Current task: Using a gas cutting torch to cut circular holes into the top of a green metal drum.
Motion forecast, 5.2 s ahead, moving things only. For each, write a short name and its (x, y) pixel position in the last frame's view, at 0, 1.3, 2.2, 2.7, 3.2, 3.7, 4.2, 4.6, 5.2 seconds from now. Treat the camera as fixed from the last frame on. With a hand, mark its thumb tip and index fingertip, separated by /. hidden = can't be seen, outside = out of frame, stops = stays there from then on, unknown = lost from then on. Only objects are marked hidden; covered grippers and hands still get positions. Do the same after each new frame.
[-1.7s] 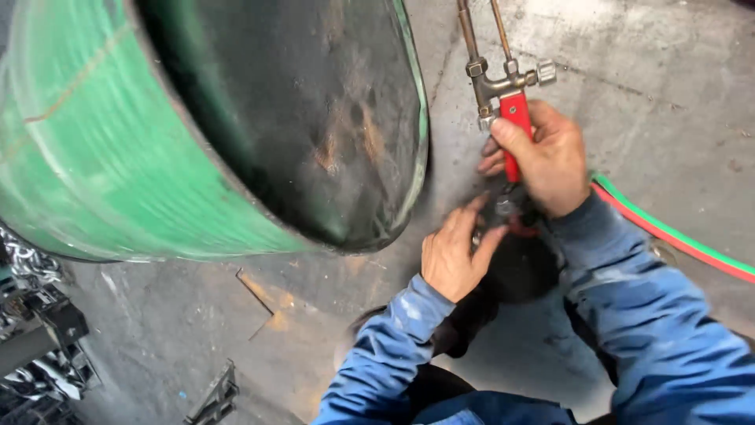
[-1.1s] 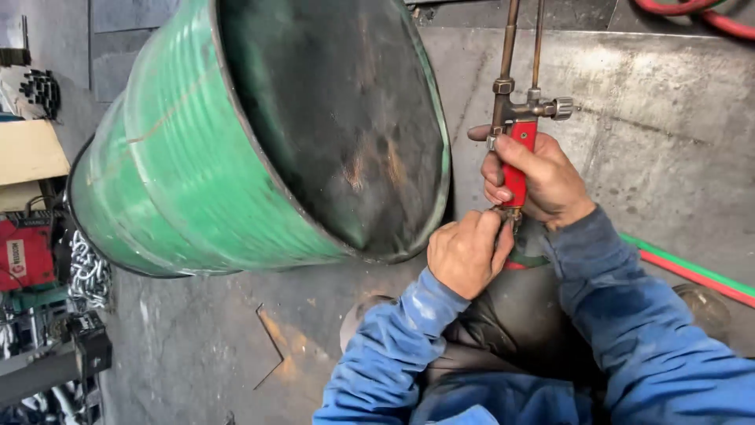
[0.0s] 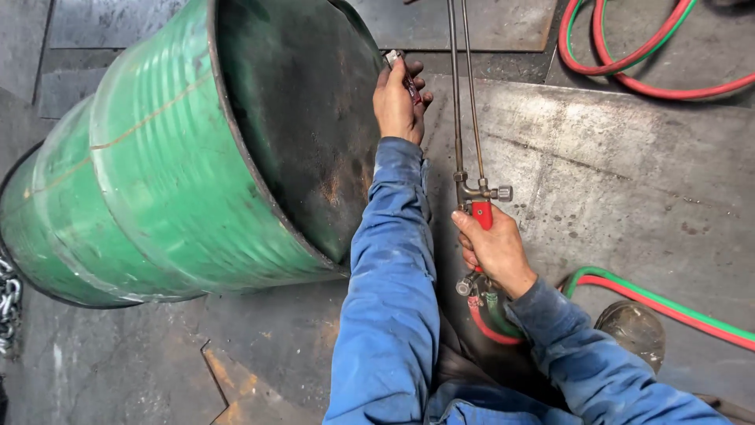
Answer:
gas cutting torch with red handle: (477, 191) (466, 231) (470, 229) (456, 217) (446, 216) (445, 217) (449, 218) (432, 185) (428, 184)
small lighter: (400, 71) (419, 280) (452, 313) (410, 259) (402, 266) (415, 267) (433, 258) hidden hidden
left hand: (396, 61)/(401, 57) (453, 264)/(421, 277) (491, 321)/(447, 308) (435, 244)/(417, 244) (422, 252)/(399, 246) (436, 255)/(417, 249) (455, 241)/(438, 229) (483, 210)/(470, 180) (475, 223)/(464, 196)
right hand: (456, 219)/(463, 225) (450, 256)/(457, 255) (448, 249)/(457, 252) (444, 240)/(452, 251) (433, 240)/(439, 248) (430, 241)/(432, 250) (432, 236)/(425, 235) (427, 239)/(421, 231) (425, 236)/(418, 232)

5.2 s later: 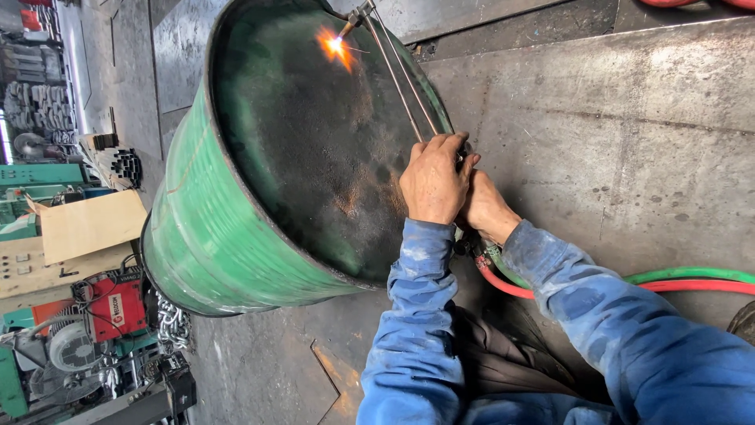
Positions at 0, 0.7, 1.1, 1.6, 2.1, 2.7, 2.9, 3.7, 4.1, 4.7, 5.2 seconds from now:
gas cutting torch with red handle: (434, 132) (431, 140) (432, 142) (431, 142) (431, 143) (431, 143) (431, 143) (429, 144) (430, 145) (429, 142) (444, 151)
left hand: (477, 158)/(462, 135) (472, 158)/(460, 139) (473, 158)/(461, 140) (475, 158)/(461, 142) (476, 160)/(461, 145) (477, 160)/(461, 147) (476, 159)/(459, 145) (475, 161)/(459, 148) (476, 162)/(460, 149) (475, 160)/(459, 146) (492, 175)/(481, 157)
right hand: (444, 184)/(439, 182) (442, 185)/(441, 188) (446, 177)/(440, 185) (446, 179)/(439, 184) (445, 184)/(440, 187) (445, 183)/(441, 188) (446, 182)/(439, 187) (445, 185)/(440, 190) (443, 191)/(444, 197) (443, 189)/(439, 189) (468, 188)/(456, 198)

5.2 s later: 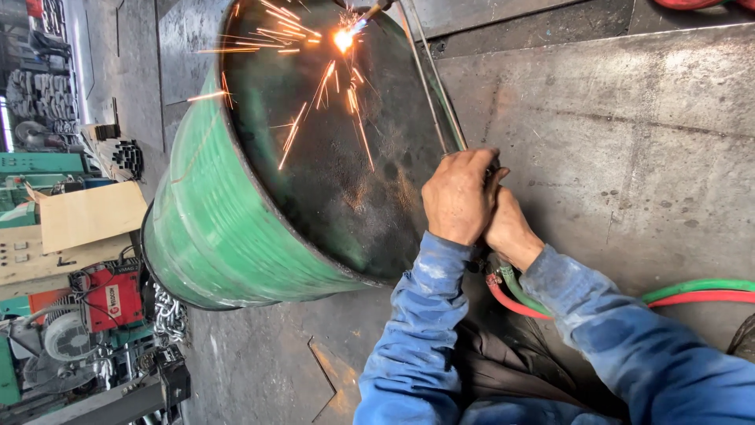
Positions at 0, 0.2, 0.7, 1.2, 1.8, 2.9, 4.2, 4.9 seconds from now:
gas cutting torch with red handle: (454, 146) (482, 178) (470, 232) (451, 137) (434, 138) stops
left hand: (503, 171)/(493, 153) (517, 213)/(525, 188) (508, 273)/(508, 260) (489, 169)/(482, 146) (474, 160)/(461, 142) (475, 160)/(459, 146) stops
right hand: (477, 185)/(464, 195) (496, 226)/(490, 221) (480, 289)/(484, 278) (457, 187)/(462, 187) (446, 178)/(451, 181) (447, 183)/(451, 190) (449, 186)/(452, 188) (451, 178)/(452, 189)

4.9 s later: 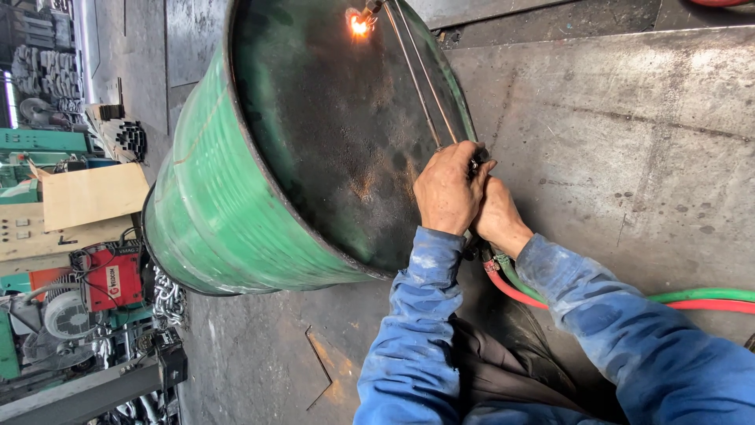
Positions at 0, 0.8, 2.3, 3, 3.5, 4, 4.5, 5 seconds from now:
gas cutting torch with red handle: (447, 139) (447, 140) (480, 147) (460, 231) (451, 232) stops
left hand: (493, 163)/(477, 149) (491, 161)/(477, 146) (524, 184)/(519, 159) (507, 279)/(507, 259) (497, 274)/(493, 255) (497, 273)/(491, 252) stops
right hand: (463, 179)/(463, 190) (461, 178)/(462, 188) (491, 196)/(484, 198) (477, 296)/(479, 288) (470, 294)/(471, 288) stops

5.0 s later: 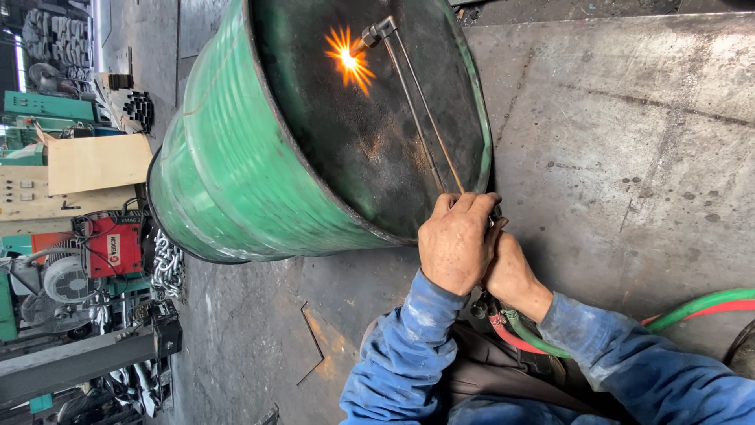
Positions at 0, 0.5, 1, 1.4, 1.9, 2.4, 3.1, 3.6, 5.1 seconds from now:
gas cutting torch with red handle: (453, 189) (453, 188) (453, 188) (451, 188) (453, 188) (451, 187) (449, 188) (452, 186) (461, 112)
left hand: (501, 222)/(495, 197) (504, 221)/(497, 198) (505, 221)/(494, 201) (507, 225)/(494, 205) (506, 227)/(493, 208) (507, 225)/(491, 204) (506, 227)/(490, 206) (506, 225)/(492, 204) (515, 141)/(505, 114)
right hand: (469, 255)/(470, 248) (469, 258)/(472, 249) (470, 261)/(474, 256) (470, 264)/(475, 259) (469, 264)/(474, 260) (470, 263)/(475, 259) (467, 263)/(472, 256) (470, 262)/(474, 257) (470, 179)/(472, 171)

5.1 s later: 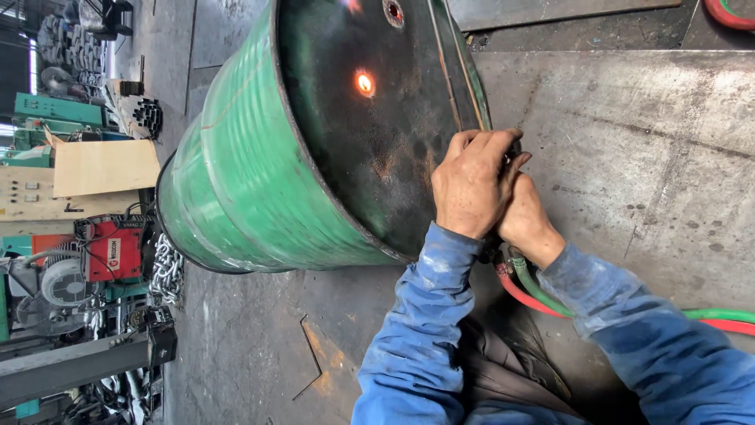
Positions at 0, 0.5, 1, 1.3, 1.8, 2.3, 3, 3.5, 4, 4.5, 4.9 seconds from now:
gas cutting torch with red handle: (472, 128) (453, 127) stops
left hand: (525, 158)/(516, 131) (508, 150)/(492, 126) (506, 152)/(491, 124) (505, 153)/(491, 128) (507, 152)/(492, 130) (508, 153)/(491, 132) (511, 156)/(492, 136) (509, 156)/(493, 137) (511, 154)/(492, 133) stops
right hand: (478, 193)/(480, 185) (466, 187)/(467, 181) (464, 188)/(465, 175) (463, 190)/(464, 180) (463, 187)/(464, 180) (466, 189)/(467, 183) (467, 191)/(469, 186) (467, 192)/(468, 186) stops

